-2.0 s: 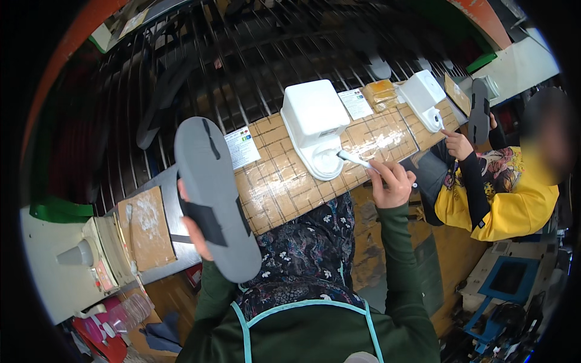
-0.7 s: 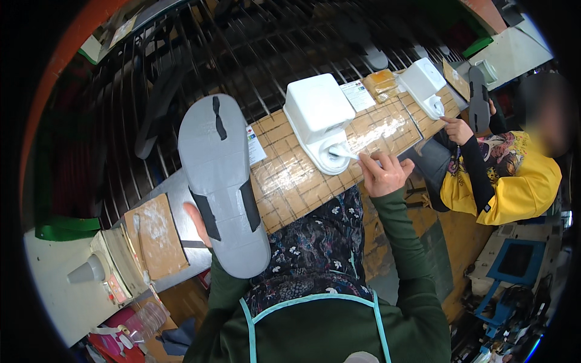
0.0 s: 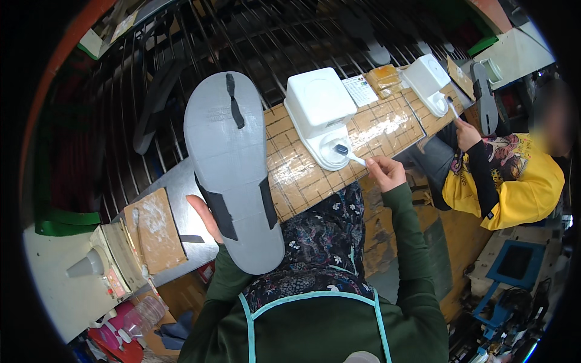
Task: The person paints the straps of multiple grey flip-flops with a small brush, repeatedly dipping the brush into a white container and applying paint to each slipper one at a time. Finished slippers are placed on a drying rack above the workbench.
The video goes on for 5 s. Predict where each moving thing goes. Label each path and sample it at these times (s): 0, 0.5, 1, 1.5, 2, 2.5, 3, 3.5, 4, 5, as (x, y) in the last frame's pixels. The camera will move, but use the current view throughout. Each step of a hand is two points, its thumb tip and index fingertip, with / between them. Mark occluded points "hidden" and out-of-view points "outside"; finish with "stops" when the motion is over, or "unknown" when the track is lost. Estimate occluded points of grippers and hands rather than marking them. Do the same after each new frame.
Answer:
grey flip-flop with black strap: (233, 176) (281, 163) (293, 161) (289, 164) (291, 170) (289, 167) (287, 171) (282, 173) (278, 170) (266, 173)
small white brush with dark bristles: (359, 160) (354, 145) (314, 137) (333, 106) (346, 108) (348, 100) (338, 114) (329, 124) (321, 133) (303, 151)
left hand: (185, 201)/(220, 158) (231, 178)/(274, 147) (254, 198)/(286, 154) (257, 219)/(278, 163) (260, 217)/(287, 176) (247, 206)/(274, 165) (250, 200)/(273, 166) (243, 189)/(269, 160) (237, 182)/(265, 153) (224, 175)/(260, 140)
right hand: (368, 160)/(367, 167) (362, 158)/(370, 145) (321, 150)/(321, 134) (340, 118)/(340, 103) (351, 117)/(353, 101) (351, 110)/(354, 96) (345, 125)/(347, 108) (340, 132)/(339, 116) (334, 138)/(329, 123) (319, 151)/(313, 139)

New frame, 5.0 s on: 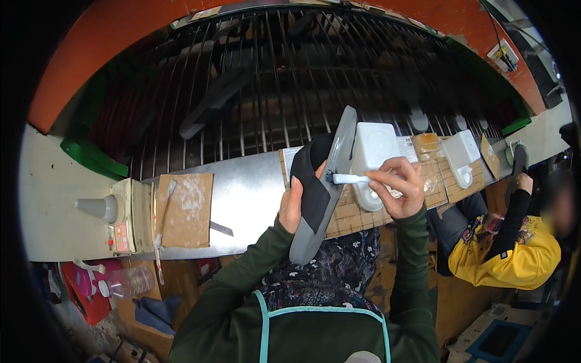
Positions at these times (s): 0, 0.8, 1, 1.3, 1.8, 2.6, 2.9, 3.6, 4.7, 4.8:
grey flip-flop with black strap: (323, 188) (318, 181) (318, 181) (316, 178) (324, 186) (325, 186) (323, 184) (323, 180) (324, 176) (321, 173)
small white brush with dark bristles: (359, 180) (344, 186) (351, 181) (344, 199) (355, 178) (371, 164) (366, 172) (351, 196) (368, 178) (352, 200)
left hand: (292, 177)/(323, 161) (274, 169)/(317, 164) (274, 166)/(318, 162) (270, 167)/(316, 154) (298, 190)/(317, 168) (301, 194)/(319, 171) (299, 187)/(318, 171) (282, 170)/(319, 151) (277, 162)/(319, 153) (279, 162)/(316, 143)
right hand: (370, 184)/(369, 172) (356, 187)/(355, 176) (362, 186)/(361, 176) (353, 205)/(354, 195) (359, 186)/(360, 176) (375, 174)/(379, 162) (371, 180)/(373, 167) (358, 199)/(357, 188) (369, 191)/(371, 182) (359, 208)/(357, 199)

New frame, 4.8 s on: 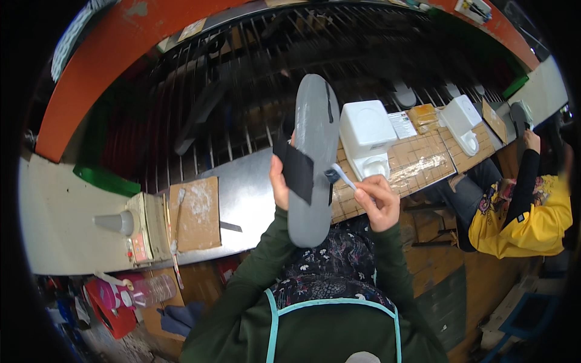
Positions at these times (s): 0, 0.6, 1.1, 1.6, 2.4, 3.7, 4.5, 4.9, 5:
grey flip-flop with black strap: (312, 161) (322, 161) (325, 164) (328, 162) (327, 155) (272, 191) (311, 161) (312, 156) (313, 155)
small white brush with dark bristles: (350, 182) (350, 188) (360, 173) (363, 175) (359, 184) (391, 181) (378, 203) (367, 202) (365, 198)
left hand: (269, 156)/(304, 133) (293, 161)/(313, 137) (301, 166)/(321, 144) (303, 164)/(321, 140) (299, 150)/(322, 129) (245, 192)/(266, 163) (332, 205)/(294, 131) (337, 214)/(300, 132) (336, 216)/(304, 135)
right hand: (357, 190)/(354, 182) (356, 198)/(357, 187) (366, 185)/(372, 172) (370, 185)/(374, 171) (366, 192)/(369, 179) (399, 188)/(400, 185) (384, 212)/(382, 203) (374, 208)/(373, 199) (373, 206)/(373, 197)

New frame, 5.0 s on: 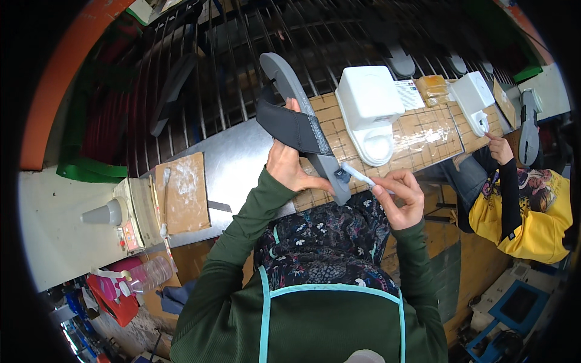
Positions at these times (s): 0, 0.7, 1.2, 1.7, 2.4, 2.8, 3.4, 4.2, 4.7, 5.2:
grey flip-flop with black strap: (305, 128) (308, 126) (313, 129) (312, 127) (311, 120) (311, 112) (318, 106) (321, 111) (335, 150) (343, 161)
small white brush with dark bristles: (365, 179) (365, 163) (365, 165) (366, 169) (367, 171) (369, 166) (376, 148) (375, 109) (370, 103) (368, 113)
left hand: (332, 196)/(295, 105) (336, 200)/(315, 115) (333, 204)/(311, 108) (328, 202)/(309, 102) (322, 187)/(302, 83) (321, 169)/(297, 69) (323, 124)/(306, 66) (283, 80)/(335, 99) (279, 85)/(347, 120) (295, 94)/(351, 121)
right hand: (374, 188)/(374, 178) (378, 175)/(379, 162) (378, 174)/(378, 159) (380, 176)/(380, 163) (381, 177)/(381, 164) (383, 170)/(381, 157) (389, 154)/(387, 138) (398, 117)/(393, 99) (396, 108)/(389, 91) (392, 116)/(385, 101)

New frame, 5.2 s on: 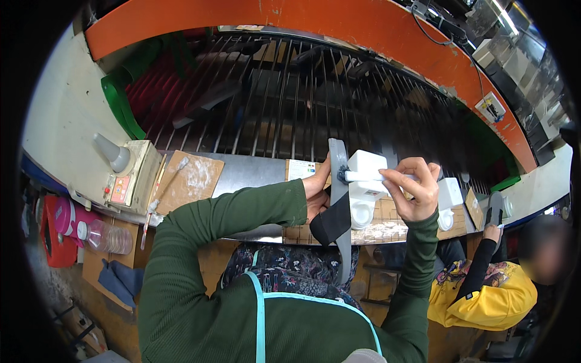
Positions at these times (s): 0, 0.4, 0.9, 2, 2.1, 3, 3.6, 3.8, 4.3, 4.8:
grey flip-flop with black strap: (339, 211) (337, 213) (336, 214) (338, 221) (335, 223) (306, 194) (267, 181) (265, 182) (283, 195) (323, 194)
small white brush with dark bristles: (372, 177) (368, 186) (365, 197) (364, 176) (366, 174) (397, 241) (375, 244) (373, 229) (370, 231) (371, 221)
left hand: (328, 152)/(352, 186) (325, 156)/(350, 191) (324, 154)/(348, 191) (338, 187)/(350, 197) (330, 190)/(345, 198) (257, 156)/(275, 151) (255, 186)/(256, 169) (253, 184)/(247, 165) (264, 186)/(277, 185) (313, 193)/(314, 182)
right hand: (385, 183)/(385, 171) (381, 191)/(380, 179) (378, 200)/(377, 190) (370, 182)/(370, 173) (371, 180)/(374, 169) (372, 253)/(357, 238) (371, 248)/(372, 247) (377, 238)/(379, 235) (377, 234)/(375, 238) (373, 231)/(377, 224)

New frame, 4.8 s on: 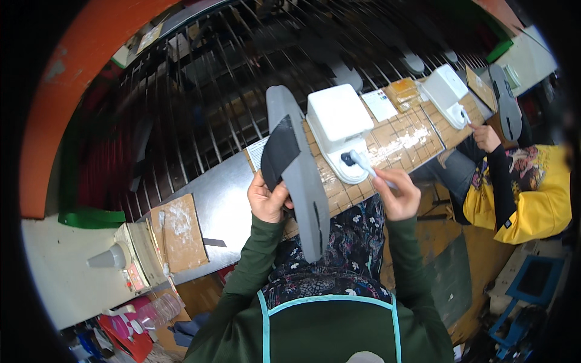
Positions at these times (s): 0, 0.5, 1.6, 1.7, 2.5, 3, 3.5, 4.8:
grey flip-flop with black strap: (295, 172) (313, 166) (314, 174) (314, 175) (307, 165) (306, 161) (300, 152) (296, 163)
small white brush with dark bristles: (369, 169) (345, 179) (354, 155) (354, 156) (348, 165) (348, 167) (344, 172) (339, 150)
left hand: (283, 179)/(279, 164) (308, 193)/(297, 174) (308, 199)/(298, 183) (307, 198)/(297, 182) (298, 188)/(289, 172) (295, 181)/(287, 164) (291, 171)/(281, 155) (281, 176)/(272, 143)
right hand: (376, 180)/(378, 170) (352, 191)/(353, 178) (366, 165)/(366, 149) (366, 165)/(365, 148) (365, 171)/(360, 156) (366, 171)/(361, 158) (360, 176)/(356, 162) (347, 165)/(345, 152)

